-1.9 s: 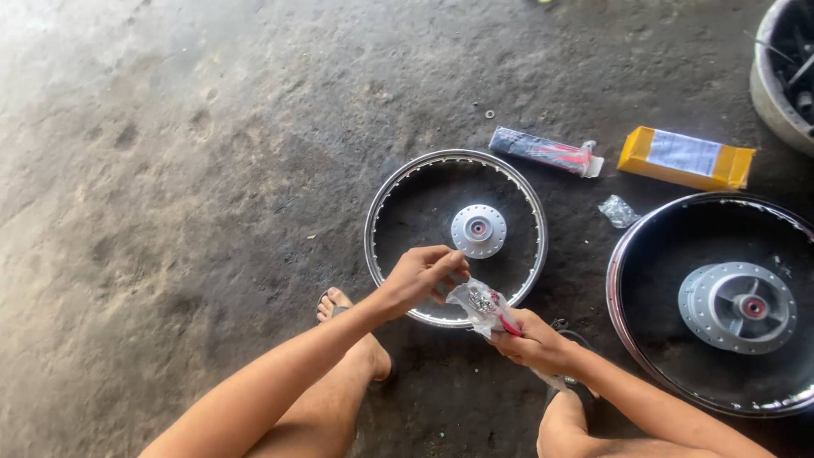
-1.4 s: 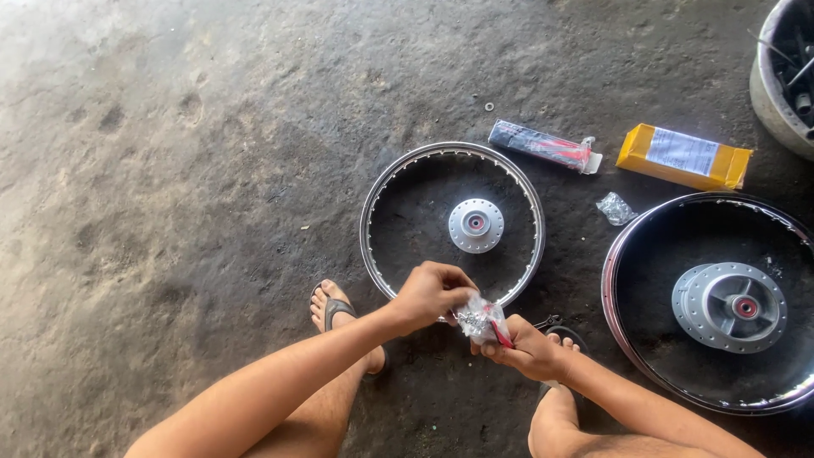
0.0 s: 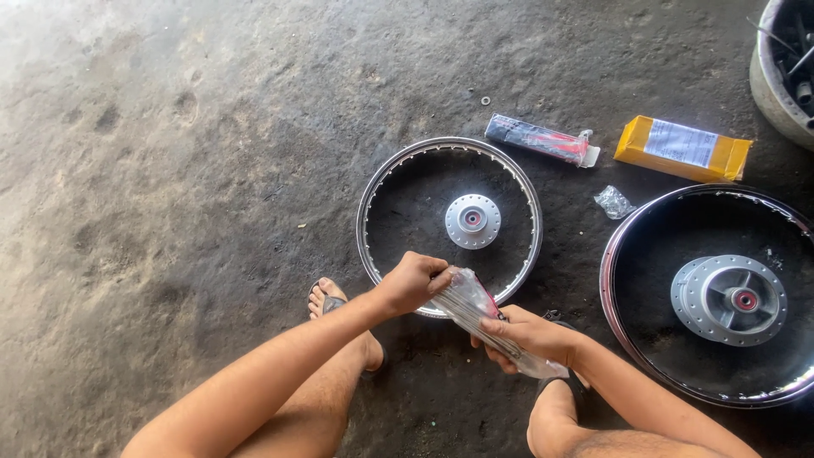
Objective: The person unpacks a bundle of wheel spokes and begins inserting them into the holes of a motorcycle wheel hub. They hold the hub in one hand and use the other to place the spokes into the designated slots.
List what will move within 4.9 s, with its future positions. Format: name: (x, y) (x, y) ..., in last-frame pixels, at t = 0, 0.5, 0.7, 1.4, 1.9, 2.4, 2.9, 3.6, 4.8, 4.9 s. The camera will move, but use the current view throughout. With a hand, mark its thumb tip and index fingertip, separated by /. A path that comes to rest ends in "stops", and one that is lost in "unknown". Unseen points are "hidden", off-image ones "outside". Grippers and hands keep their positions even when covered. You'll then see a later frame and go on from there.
clear plastic bag with red print: (493, 324) (500, 335) (504, 334) (506, 323) (541, 280) (568, 253) (577, 241) (654, 96) stops
bundle of steel spokes: (483, 319) (482, 337) (482, 336) (463, 320) (435, 284) (431, 265) (436, 265) (499, 312) (486, 331) (485, 331)
left hand: (452, 275)/(449, 286) (443, 344)/(427, 339) (444, 342)/(433, 341) (461, 332)/(433, 337) (436, 300)/(408, 312) (430, 278)/(406, 300) (435, 278)/(411, 300) (508, 332)/(496, 346) (482, 297)/(487, 292) (482, 293)/(481, 294)
right hand: (481, 321)/(480, 345) (493, 282)/(485, 338) (487, 300)/(491, 333) (505, 272)/(496, 322) (554, 251)/(526, 264) (579, 246)/(562, 246) (597, 233)/(563, 233) (493, 281)/(489, 308) (475, 313)/(458, 329) (475, 311)/(458, 329)

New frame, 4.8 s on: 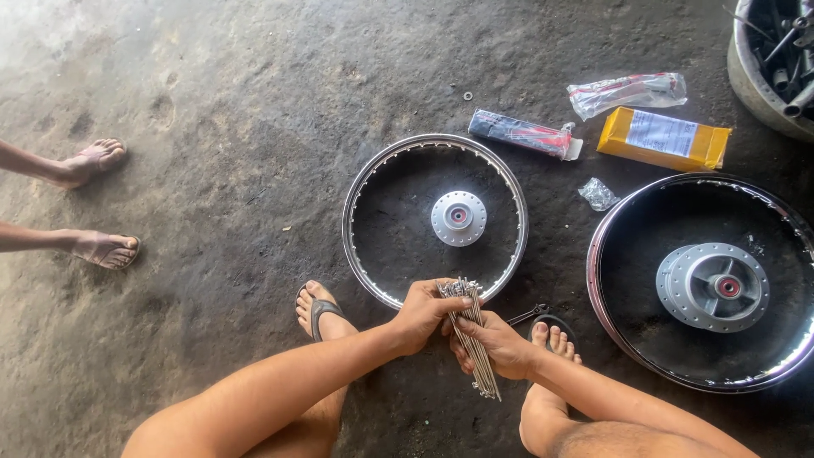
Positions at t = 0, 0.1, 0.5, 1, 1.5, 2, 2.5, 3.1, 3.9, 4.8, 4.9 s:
bundle of steel spokes: (473, 336) (472, 336) (474, 338) (475, 337) (476, 332) (474, 327) (474, 333) (480, 332) (497, 349) stops
left hand: (468, 302)/(472, 297) (468, 298)/(466, 299) (466, 300)/(470, 298) (470, 296)/(472, 295) (476, 294)/(481, 290) (469, 277)/(475, 263) (467, 280)/(475, 275) (465, 286)/(472, 283) (474, 326)/(468, 322) (473, 319)/(474, 317) (473, 325)/(473, 310)
right hand: (461, 318)/(446, 334) (462, 316)/(446, 334) (462, 319)/(446, 339) (459, 320)/(449, 343) (462, 318)/(469, 344) (464, 316)/(458, 343) (456, 331)/(448, 355) (460, 312)/(454, 339) (476, 356)/(477, 359) (485, 353)/(483, 366) (481, 353)/(483, 366)

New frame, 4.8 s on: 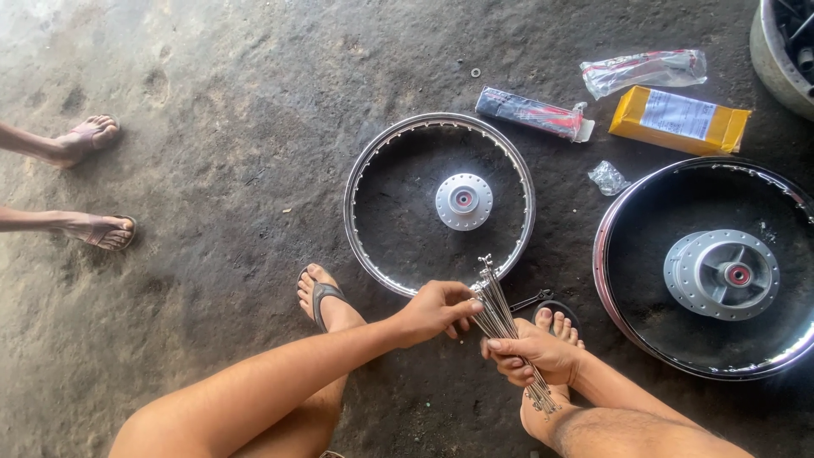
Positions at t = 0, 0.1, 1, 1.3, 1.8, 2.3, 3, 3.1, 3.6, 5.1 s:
bundle of steel spokes: (510, 338) (507, 338) (500, 331) (499, 329) (493, 324) (492, 322) (488, 322) (488, 322) (485, 324) (505, 322)
left hand: (479, 308)/(480, 306) (480, 314)/(479, 299) (469, 295)/(465, 294) (464, 285)/(462, 266) (478, 291)/(485, 294) (467, 263)/(483, 265) (463, 270)/(476, 281) (473, 287)/(491, 274) (476, 275)/(488, 278) (390, 178)/(401, 216)
right hand: (491, 342)/(490, 355) (487, 342)/(489, 355) (482, 331)/(476, 349) (483, 328)/(478, 344) (478, 324)/(470, 341) (482, 321)/(472, 340) (480, 329)/(474, 347) (480, 329)/(475, 347) (478, 332)/(476, 353) (481, 326)/(506, 336)

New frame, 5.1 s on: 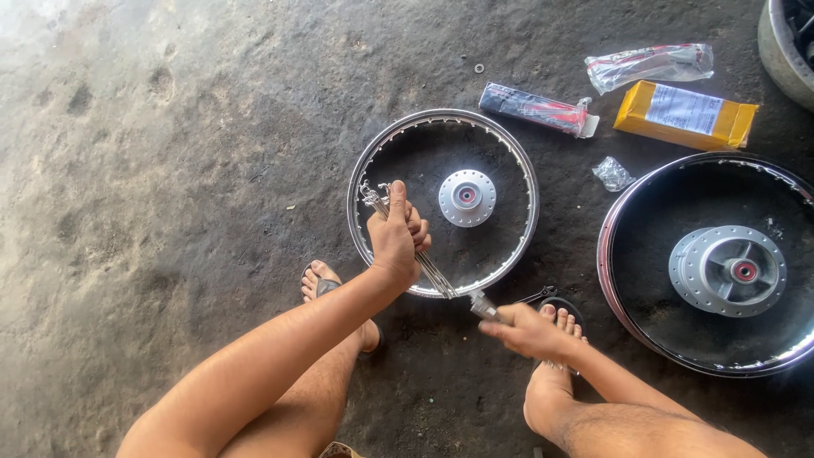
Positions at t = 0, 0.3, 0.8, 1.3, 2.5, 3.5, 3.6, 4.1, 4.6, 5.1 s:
bundle of steel spokes: (506, 323) (570, 325) (569, 348) (519, 308) (642, 265) (598, 295) (573, 301) (568, 305) (567, 290) (573, 287)
bundle of steel spokes: (407, 242) (411, 250) (426, 273) (474, 276) (533, 260) (515, 249) (508, 251) (515, 257) stops
left hand: (391, 179)/(401, 217) (406, 186)/(399, 228) (439, 222)/(416, 253) (483, 222)/(482, 251) (532, 228)/(536, 262) (544, 230)/(532, 252) (542, 236)/(527, 255) (554, 238)/(550, 240) (562, 257)/(557, 255) (564, 260)/(556, 249)
right hand: (482, 328)/(507, 337) (555, 282)/(567, 312) (556, 334)/(546, 336) (501, 291)/(483, 308) (637, 240)/(619, 280) (542, 293)/(546, 262) (554, 297)/(558, 244) (553, 293)/(539, 298) (556, 278)/(549, 278) (557, 277)/(552, 270)

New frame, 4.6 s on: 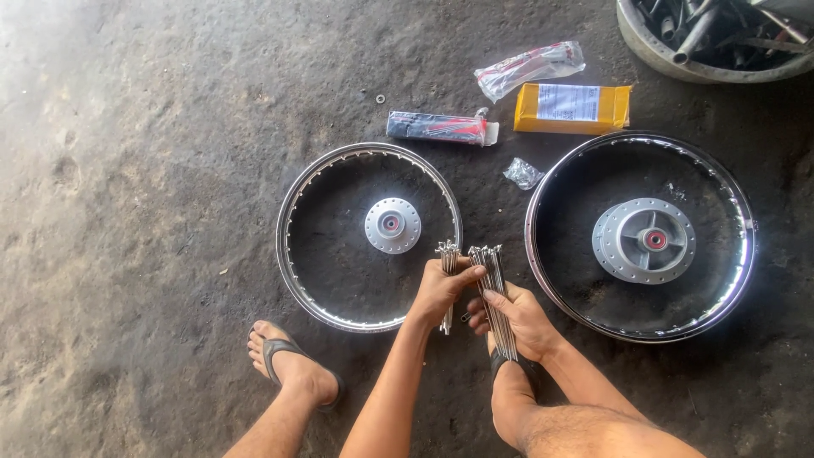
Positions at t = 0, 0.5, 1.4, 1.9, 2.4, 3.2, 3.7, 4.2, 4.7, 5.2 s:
bundle of steel spokes: (496, 302) (497, 298) (510, 266) stops
bundle of steel spokes: (448, 285) (446, 284) (440, 287) (445, 287) (452, 295) (466, 300) (473, 296) (468, 315) (458, 339) (455, 339)
left hand: (485, 271)/(482, 269) (488, 273)/(481, 263) (445, 247)/(463, 246) (451, 256)/(462, 246) (466, 269)/(475, 262) (487, 286)/(486, 278) (489, 281)/(484, 280) (485, 306)/(477, 315) (460, 319)/(447, 323) (454, 319)/(439, 322)
right hand: (488, 291)/(482, 292) (486, 291)/(481, 284) (508, 273)/(511, 250) (509, 279)/(520, 257) (464, 303)/(456, 295) (463, 318)/(461, 310) (468, 306)/(467, 308) (459, 321)/(454, 332) (451, 342)/(459, 344) (454, 333)/(464, 334)

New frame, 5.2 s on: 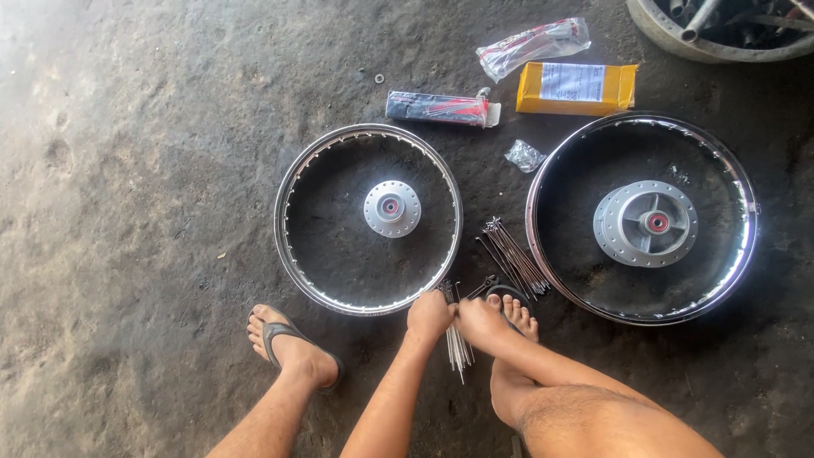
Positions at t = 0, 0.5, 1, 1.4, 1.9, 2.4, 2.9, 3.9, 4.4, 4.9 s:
bundle of steel spokes: (514, 258) (516, 254) (501, 264) (508, 257) (524, 259) (515, 274) (521, 310) (513, 297) (509, 294) (504, 300)
left hand: (453, 308)/(438, 311) (447, 266)/(434, 270) (385, 251)/(379, 249) (371, 229)/(360, 225) (364, 211)/(368, 223) (390, 203)/(385, 197) (506, 260)/(504, 250) (500, 250)/(499, 245) (502, 252)/(495, 249) (514, 272)/(511, 259)
right hand: (453, 321)/(463, 322) (495, 262)/(516, 231) (486, 257)/(496, 245) (503, 249)/(504, 245) (506, 238)/(504, 241) (502, 230)/(489, 244) (493, 275)/(493, 291) (490, 266)/(483, 257) (499, 264)/(493, 258) (480, 279)/(478, 278)

